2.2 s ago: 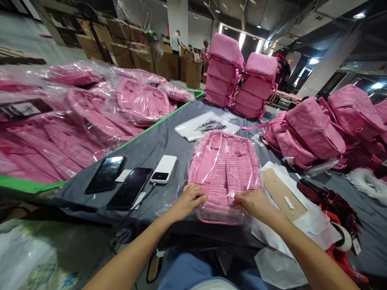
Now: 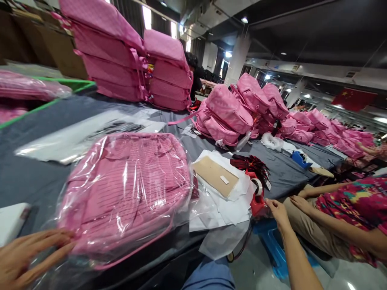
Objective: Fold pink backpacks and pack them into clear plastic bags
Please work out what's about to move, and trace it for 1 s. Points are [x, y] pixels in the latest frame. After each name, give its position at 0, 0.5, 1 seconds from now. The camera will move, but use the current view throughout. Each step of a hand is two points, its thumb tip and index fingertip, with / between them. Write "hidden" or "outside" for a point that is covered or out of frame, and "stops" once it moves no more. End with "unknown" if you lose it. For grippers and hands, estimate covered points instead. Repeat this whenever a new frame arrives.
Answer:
strip of clear tape: [264, 199] [270, 211] [183, 207]
right hand: [266, 197]/[265, 203] [271, 213]/[272, 222] [168, 232]/[187, 227]

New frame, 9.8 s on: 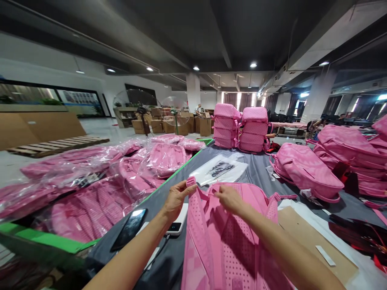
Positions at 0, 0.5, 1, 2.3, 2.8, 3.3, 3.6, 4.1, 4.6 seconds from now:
pink camouflage backpack: [235, 242] [236, 236] [240, 234] [236, 250] [236, 252] [231, 234] [230, 231] [234, 257] [234, 251]
left hand: [199, 185]/[198, 186] [224, 185]/[222, 185] [256, 199]/[261, 193] [257, 216]/[264, 217] [260, 257]/outside [220, 179]/[218, 183] [221, 176]/[220, 182] [220, 214]/[224, 205] [237, 206]/[232, 201]
right hand: [217, 201]/[212, 202] [229, 279]/[223, 268] [269, 185]/[273, 193] [260, 173]/[264, 171] [239, 190]/[242, 185] [241, 193]/[243, 184] [241, 197]/[241, 187] [246, 214]/[243, 208] [241, 202]/[243, 199]

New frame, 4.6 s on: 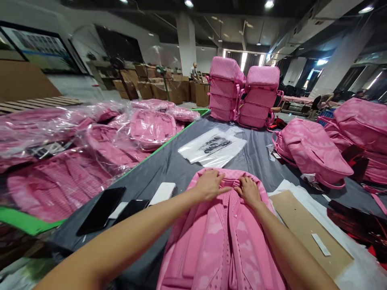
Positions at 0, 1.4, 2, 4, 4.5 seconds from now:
pink camouflage backpack: [223, 234] [230, 221] [225, 217] [223, 229] [224, 223]
left hand: [230, 189]/[225, 182] [229, 187]/[230, 176] [229, 185]/[231, 176] [218, 184]/[222, 178] [229, 273]/[228, 256]
right hand: [236, 183]/[237, 180] [237, 173]/[238, 173] [215, 174]/[217, 169] [229, 210]/[229, 197] [228, 195]/[228, 186]

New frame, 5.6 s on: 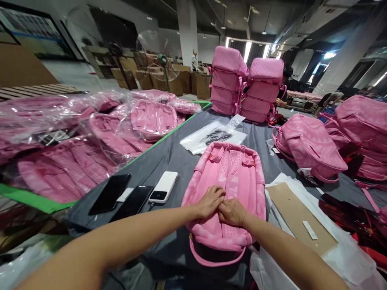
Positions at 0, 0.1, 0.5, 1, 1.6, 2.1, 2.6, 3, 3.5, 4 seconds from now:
pink camouflage backpack: [225, 193] [224, 195] [226, 195] [228, 209] [229, 216] [227, 213] [226, 207] stops
left hand: [220, 195]/[225, 194] [221, 203]/[226, 198] [229, 222]/[230, 202] [228, 196]/[232, 187] [231, 206]/[230, 188] [228, 207]/[228, 190] [215, 173]/[218, 169] [216, 176]/[219, 171] [218, 166]/[221, 159] [219, 164]/[222, 164]
right hand: [219, 210]/[219, 210] [221, 209]/[222, 211] [227, 195]/[227, 200] [221, 267]/[215, 261] [211, 270]/[217, 268] [234, 195]/[234, 199] [225, 160]/[225, 161] [219, 158]/[223, 160] [223, 160]/[223, 159] [222, 162]/[221, 161]

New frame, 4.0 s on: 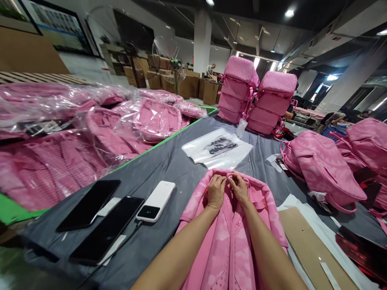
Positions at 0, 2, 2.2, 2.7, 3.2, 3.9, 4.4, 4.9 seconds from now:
pink camouflage backpack: [230, 232] [227, 235] [225, 235] [228, 247] [231, 235] [225, 214] [231, 216] outside
clear plastic bag with black print: [219, 147] [219, 147] [219, 147] [219, 147] [219, 147] [217, 148] [219, 147] [241, 223]
left hand: [224, 179]/[227, 179] [226, 216]/[225, 196] [226, 214]/[225, 197] [228, 211]/[229, 202] [241, 226]/[242, 202] [237, 230]/[241, 202] [241, 226]/[240, 201] [212, 265]/[223, 254]
right hand: [228, 177]/[227, 175] [222, 176]/[224, 175] [227, 177]/[227, 175] [237, 212]/[241, 197] [246, 199]/[240, 190] [221, 165]/[224, 165] [254, 142]/[253, 146] [212, 276]/[199, 247]

